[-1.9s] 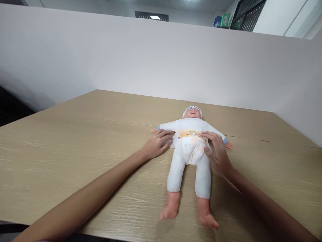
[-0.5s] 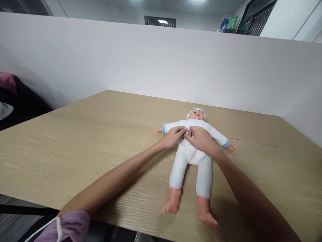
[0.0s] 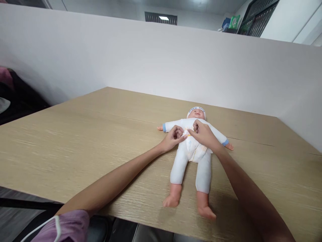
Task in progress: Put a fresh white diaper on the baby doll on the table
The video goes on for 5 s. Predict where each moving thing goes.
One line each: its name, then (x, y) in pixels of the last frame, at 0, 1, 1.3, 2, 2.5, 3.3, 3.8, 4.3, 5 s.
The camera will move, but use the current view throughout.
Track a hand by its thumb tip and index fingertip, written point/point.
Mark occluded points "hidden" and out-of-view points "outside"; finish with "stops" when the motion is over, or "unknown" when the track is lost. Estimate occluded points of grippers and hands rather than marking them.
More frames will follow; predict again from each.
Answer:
left hand: (188, 136)/(183, 133) (192, 159)/(184, 160) (191, 158)/(188, 158) (191, 157)/(184, 155) (190, 158)/(184, 150) (189, 153)/(186, 155) (190, 154)/(184, 154) (189, 151)/(185, 153) (178, 153)/(179, 146)
right hand: (190, 129)/(196, 130) (197, 166)/(196, 162) (198, 168)/(195, 161) (198, 165)/(200, 161) (202, 163)/(203, 160) (199, 166)/(200, 161) (204, 158)/(206, 160) (201, 158)/(202, 159) (214, 157)/(209, 157)

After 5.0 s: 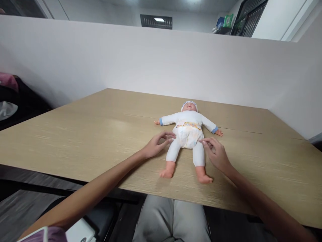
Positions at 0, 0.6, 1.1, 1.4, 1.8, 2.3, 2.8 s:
baby doll in white outfit: (188, 126) (189, 129) (215, 166) outside outside outside outside
white diaper with orange print: (188, 135) (188, 135) (188, 135) (188, 135) (188, 135) outside outside
left hand: (172, 139)/(174, 135) (174, 123)/(170, 119) (174, 165)/(164, 155) outside outside outside outside
right hand: (204, 142)/(200, 143) (204, 127)/(206, 122) (220, 142)/(217, 132) (232, 224)/(220, 200) (203, 238)/(192, 217) outside outside

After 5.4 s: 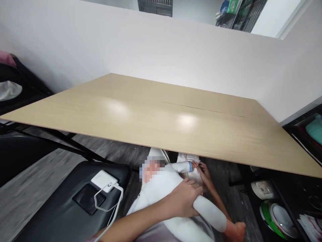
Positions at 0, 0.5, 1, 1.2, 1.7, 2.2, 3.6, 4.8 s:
baby doll in white outfit: (174, 195) (172, 199) (183, 197) (194, 173) (190, 149) (189, 135) (189, 106) (190, 102)
white diaper with orange print: (190, 165) (190, 159) hidden hidden hidden hidden hidden (190, 173)
left hand: (200, 217)/(204, 199) (200, 225)/(203, 203) (149, 199)/(143, 187) (165, 164)/(163, 141) (173, 135)/(175, 126) (172, 126)/(170, 119) (171, 102)/(169, 97) (181, 175)/(180, 183)
right hand: (198, 165)/(198, 162) (173, 172)/(169, 167) (196, 171)/(190, 154) (205, 149)/(205, 138) (211, 142)/(209, 138) (210, 134)/(209, 131) (207, 109)/(209, 104) (203, 177)/(199, 176)

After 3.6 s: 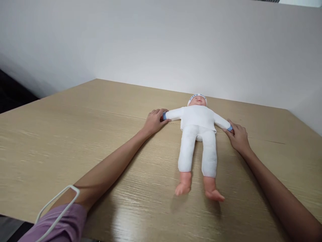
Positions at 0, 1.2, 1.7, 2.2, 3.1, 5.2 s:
baby doll in white outfit: (198, 128) (202, 130) (202, 130) (202, 130) (202, 130) (190, 111)
left hand: (170, 120)/(168, 113) outside unknown
right hand: (225, 130)/(227, 122) outside outside/(200, 238) outside outside/(186, 221) unknown

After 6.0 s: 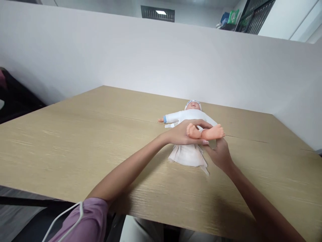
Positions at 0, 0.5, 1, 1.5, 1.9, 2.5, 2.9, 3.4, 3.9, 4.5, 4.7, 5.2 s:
baby doll in white outfit: (193, 119) (192, 126) (191, 125) (194, 130) stops
white diaper with orange print: (189, 153) (188, 152) (188, 152) (188, 153) (191, 143) (192, 134) (193, 137) (193, 139) (193, 140) (191, 139) stops
left hand: (208, 145)/(212, 131) (171, 160)/(180, 150) (168, 153)/(183, 153) (180, 167)/(183, 152) (181, 143)/(183, 143) (191, 121)/(187, 123) (185, 118)/(184, 119) (208, 135)/(205, 131) (208, 140)/(205, 130) (199, 137)/(201, 119) (181, 126)/(179, 123) (169, 127)/(168, 132)
right hand: (202, 141)/(204, 128) (210, 157)/(200, 156) (211, 158)/(201, 158) (197, 167)/(195, 151) (205, 148)/(200, 148) (203, 125)/(200, 129) (211, 134)/(211, 135) (211, 141)/(215, 142) (216, 136)/(217, 142) (204, 134)/(202, 132) (203, 137)/(200, 133) (186, 129)/(192, 129)

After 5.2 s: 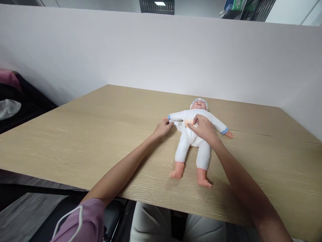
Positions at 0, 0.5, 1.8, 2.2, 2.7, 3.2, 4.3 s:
left hand: (173, 123)/(172, 127) (192, 122)/(186, 125) (191, 154)/(187, 153) (194, 146)/(188, 145) (192, 145)/(190, 145) (191, 144)/(185, 139) (190, 139)/(188, 140)
right hand: (189, 124)/(195, 124) (191, 125)/(193, 125) (196, 154)/(197, 152) (199, 148)/(200, 150) (197, 150)/(198, 147) (201, 145)/(205, 143) (202, 146)/(206, 142)

